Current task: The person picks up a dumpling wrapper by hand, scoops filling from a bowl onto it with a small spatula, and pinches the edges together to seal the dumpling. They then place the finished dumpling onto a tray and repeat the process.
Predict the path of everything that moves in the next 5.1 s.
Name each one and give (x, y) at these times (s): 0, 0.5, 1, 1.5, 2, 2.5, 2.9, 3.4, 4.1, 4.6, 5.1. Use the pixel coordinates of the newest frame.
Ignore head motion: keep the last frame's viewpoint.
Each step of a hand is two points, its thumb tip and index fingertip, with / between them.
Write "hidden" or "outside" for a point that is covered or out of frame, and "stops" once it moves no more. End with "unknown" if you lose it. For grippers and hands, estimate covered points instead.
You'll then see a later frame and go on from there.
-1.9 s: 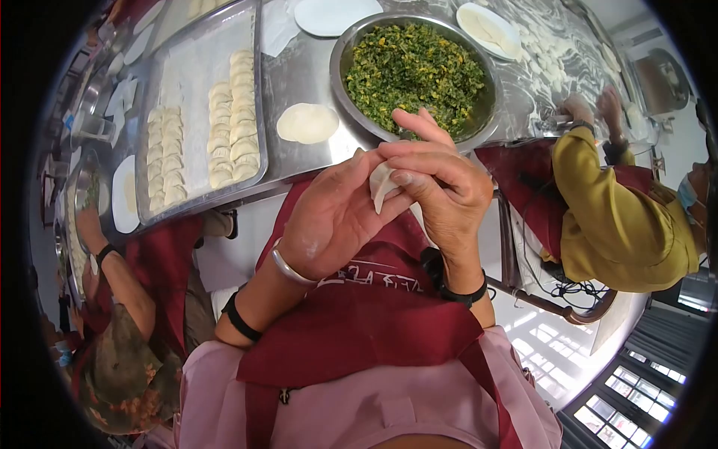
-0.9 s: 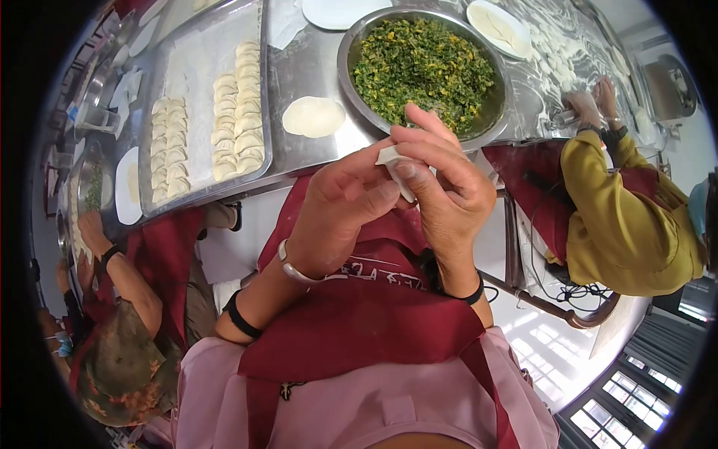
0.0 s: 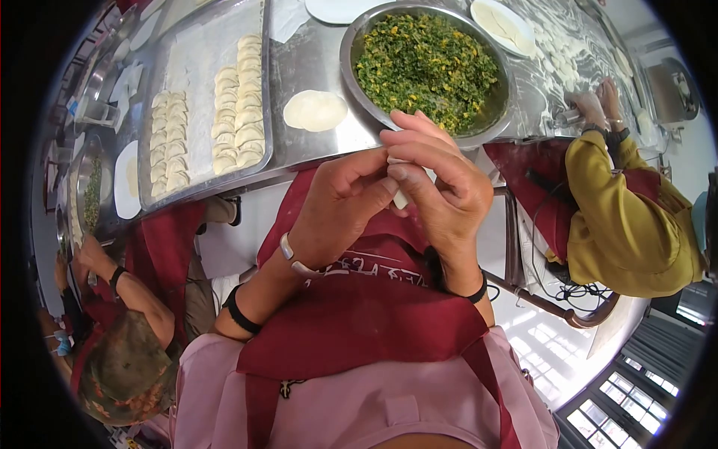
pleated white dumpling: (398, 183) (398, 194) (382, 169) (389, 166) (396, 163) (389, 172) (329, 147) (329, 136) (227, 96) (197, 61) (244, 25)
left hand: (398, 182)/(415, 169) (397, 185)/(416, 174) (398, 184)/(402, 147) (370, 141)/(406, 135) (360, 127)/(414, 132) (369, 144)/(397, 150) (316, 135)/(342, 123) (321, 133)/(344, 121) (215, 104)/(229, 84) (197, 64)/(200, 52) (244, 28)/(246, 20)
right hand: (394, 163)/(393, 152) (391, 172)/(385, 159) (389, 173)/(383, 147) (380, 169)/(383, 123) (390, 162)/(400, 127) (440, 182)/(464, 143) (507, 190)/(503, 174) (652, 241)/(644, 206) (535, 131)/(532, 124) (500, 114)/(500, 107) (506, 121)/(504, 115)

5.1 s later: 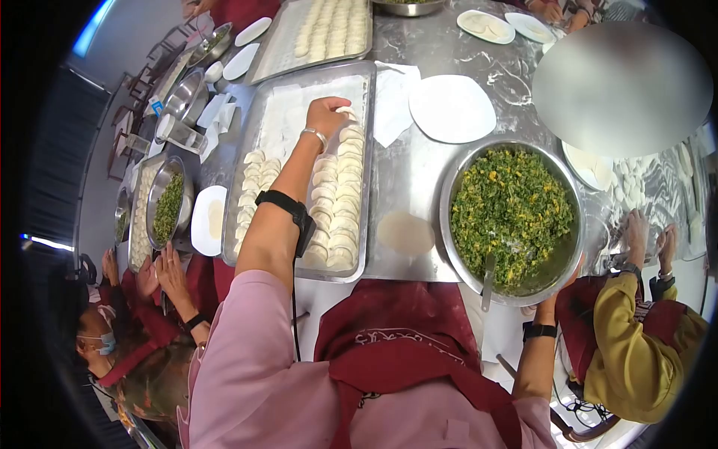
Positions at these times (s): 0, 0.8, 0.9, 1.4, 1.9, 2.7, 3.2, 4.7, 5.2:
pleated white dumpling: (347, 112) (359, 119) stops
round dough wrapper / dumpling: (411, 235) (411, 235) (411, 235) (411, 235) (411, 235) (393, 280) (414, 303) (438, 325) (445, 320)
round dough wrapper: (397, 231) (397, 231) (397, 231) (397, 231) (397, 231) (386, 274) (404, 291) (389, 244) (389, 244)
small metal spatula: (488, 282) (488, 282) (488, 282) (488, 282) (488, 282) (488, 282) (488, 282) (499, 299) (544, 275)
left hand: (347, 116)/(349, 105) (350, 118)/(360, 109) (348, 119)/(360, 110) (386, 198)/(394, 178) (395, 295)/(401, 290) (377, 276)/(392, 281) (404, 301)/(413, 299) (448, 312)/(455, 304) (452, 316)/(460, 311)
right hand: (568, 256)/(568, 249) (571, 259)/(568, 253) (571, 259)/(567, 253) (575, 250)/(568, 243) (497, 313)/(496, 303) (396, 298)/(393, 270) (425, 314)/(419, 296) (478, 312)/(484, 298) (541, 291)/(543, 283)

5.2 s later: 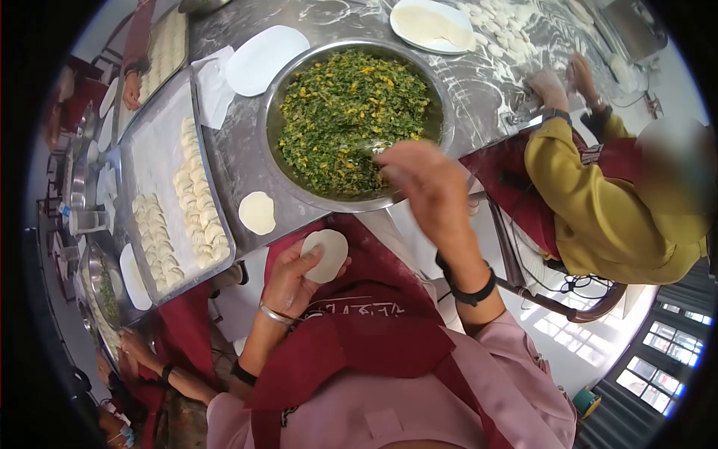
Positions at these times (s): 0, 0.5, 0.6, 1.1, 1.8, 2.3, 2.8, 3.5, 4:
round dough wrapper / dumpling: (324, 256) (306, 258) (306, 259) (297, 257) (271, 219) (276, 184) (288, 166) (300, 191) (300, 196)
small metal spatula: (376, 150) (357, 158) (359, 155) (378, 146) (358, 139) (352, 137) (291, 188) (350, 177) (354, 175)
left hand: (321, 248)/(336, 240) (295, 260)/(312, 243) (292, 261)/(311, 243) (274, 259)/(297, 237) (243, 223)/(265, 198) (241, 181)/(266, 159) (242, 153)/(276, 134) (254, 180)/(294, 163) (254, 185)/(296, 170)
right hand: (393, 171)/(384, 160) (370, 164)/(368, 154) (373, 162)/(369, 152) (397, 139)/(396, 135) (370, 128)/(368, 126) (380, 131)/(370, 127) (329, 210)/(315, 205) (382, 159)/(376, 156) (389, 160)/(380, 156)

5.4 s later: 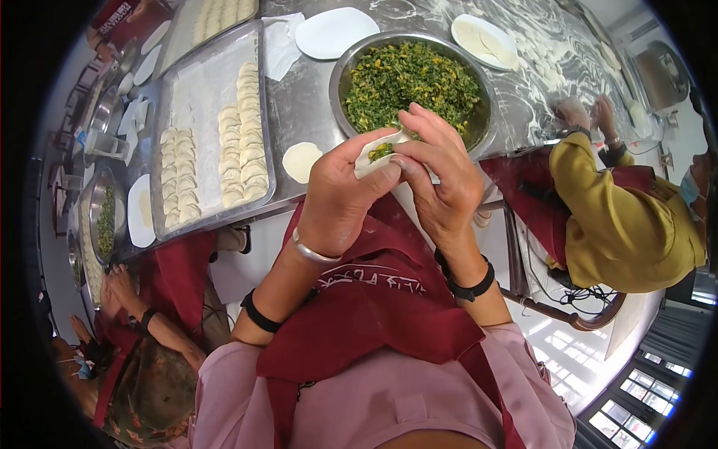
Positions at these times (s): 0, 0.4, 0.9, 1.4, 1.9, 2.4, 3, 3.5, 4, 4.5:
round dough wrapper / dumpling: (379, 152) (375, 140) (368, 141) (375, 150) (380, 157) (381, 169) (376, 185) (383, 177) (377, 173) (379, 184)
left hand: (393, 163)/(398, 133) (374, 142)/(378, 117) (362, 150)/(359, 118) (377, 159)/(377, 129) (379, 163)/(378, 133) (382, 176)/(388, 145) (382, 193)/(395, 158) (385, 186)/(387, 152) (384, 183)/(387, 145) (379, 189)/(386, 154)
right hand: (398, 157)/(403, 145) (394, 144)/(405, 116) (385, 155)/(391, 129) (397, 157)/(401, 133) (392, 163)/(395, 144) (399, 178)/(403, 150) (391, 186)/(391, 169) (396, 179)/(396, 159) (390, 176)/(394, 165) (387, 188)/(389, 165)

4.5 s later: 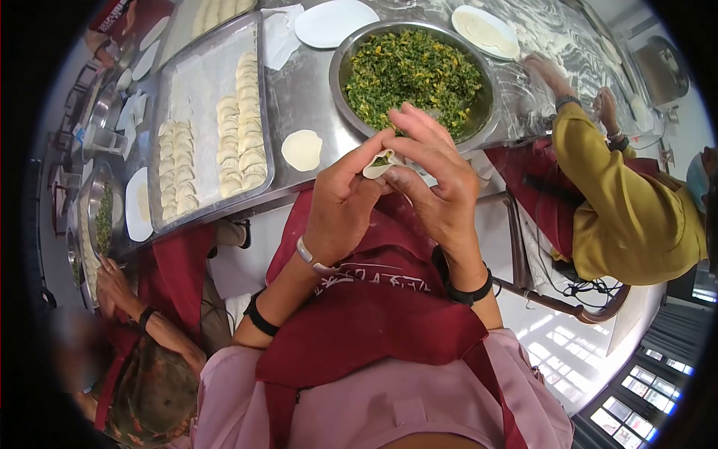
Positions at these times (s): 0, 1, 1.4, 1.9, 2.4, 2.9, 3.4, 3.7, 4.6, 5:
round dough wrapper / dumpling: (381, 164) (392, 173) (380, 174) (387, 200) (368, 180) (373, 177) (368, 182) (371, 189) (371, 215) (383, 175)
left hand: (381, 170)/(388, 135) (380, 179)/(373, 131) (373, 183)/(374, 139) (383, 195)/(389, 164) (380, 196)/(386, 166) (338, 159)/(376, 147) (340, 161)/(373, 144) (347, 165)/(381, 149) (342, 158)/(396, 169) (357, 168)/(397, 157)
right hand: (390, 168)/(391, 143) (389, 161)/(390, 152) (378, 174)/(376, 152) (372, 195)/(365, 170) (367, 189)/(364, 150) (364, 179)/(360, 138) (374, 181)/(379, 150) (379, 181)/(378, 168) (376, 215)/(372, 200) (386, 176)/(386, 164)

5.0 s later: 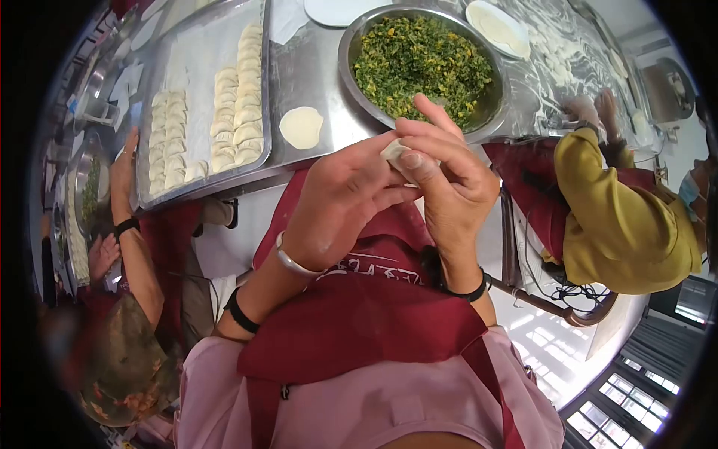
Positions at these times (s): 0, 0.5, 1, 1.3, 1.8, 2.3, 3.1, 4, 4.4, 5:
round dough wrapper / dumpling: (396, 156) (399, 166) (393, 174) (398, 179) (394, 178) (396, 167) (397, 157) (386, 122) (237, 110) (199, 148)
left hand: (372, 144)/(411, 139) (390, 165)/(402, 140) (389, 171)/(406, 157) (392, 175)/(410, 172) (391, 180)/(410, 169) (393, 178)/(399, 148) (365, 139)/(400, 130) (364, 94)/(406, 94) (242, 112)/(248, 91) (200, 155)/(203, 140)
right hand: (399, 157)/(400, 144) (392, 156)/(391, 146) (392, 173)/(387, 152) (389, 171)/(384, 155) (381, 177)/(379, 154) (379, 176)/(379, 146) (385, 155)/(379, 120) (374, 129)/(380, 98) (494, 136)/(481, 116) (489, 160)/(479, 151)

